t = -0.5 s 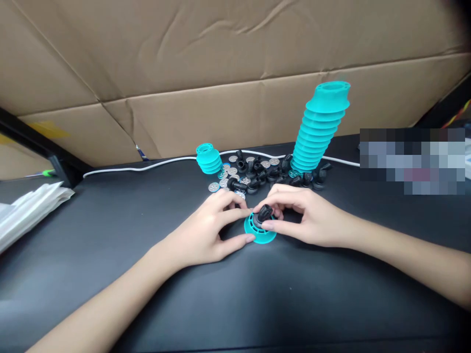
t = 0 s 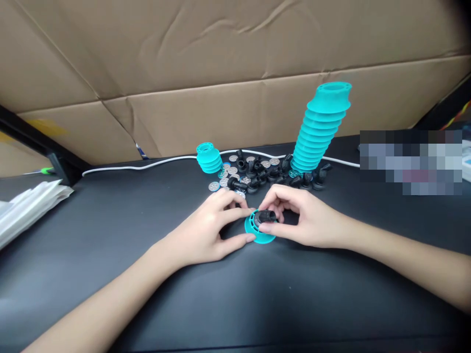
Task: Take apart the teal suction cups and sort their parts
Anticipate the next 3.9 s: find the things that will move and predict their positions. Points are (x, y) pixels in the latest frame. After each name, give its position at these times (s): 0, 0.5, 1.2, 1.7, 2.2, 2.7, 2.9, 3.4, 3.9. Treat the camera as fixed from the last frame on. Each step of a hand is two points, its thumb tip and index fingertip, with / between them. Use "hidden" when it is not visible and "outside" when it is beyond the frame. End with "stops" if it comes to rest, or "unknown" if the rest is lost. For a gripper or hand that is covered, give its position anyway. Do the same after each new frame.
right hand: (262, 231)/(260, 214) (264, 232)/(253, 215) (265, 221)/(250, 219) (273, 226)/(262, 218) (278, 234)/(255, 222) (266, 229)/(248, 224) (262, 224)/(254, 217) (276, 228)/(268, 217) (280, 239)/(258, 225)

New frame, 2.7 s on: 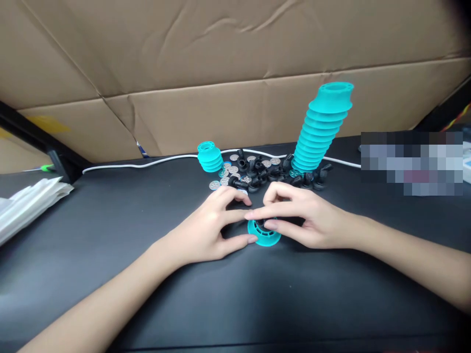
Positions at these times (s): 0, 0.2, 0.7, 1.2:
right hand: (267, 228)/(249, 222) (263, 223)/(255, 216) (277, 226)/(269, 216) (280, 237)/(259, 223)

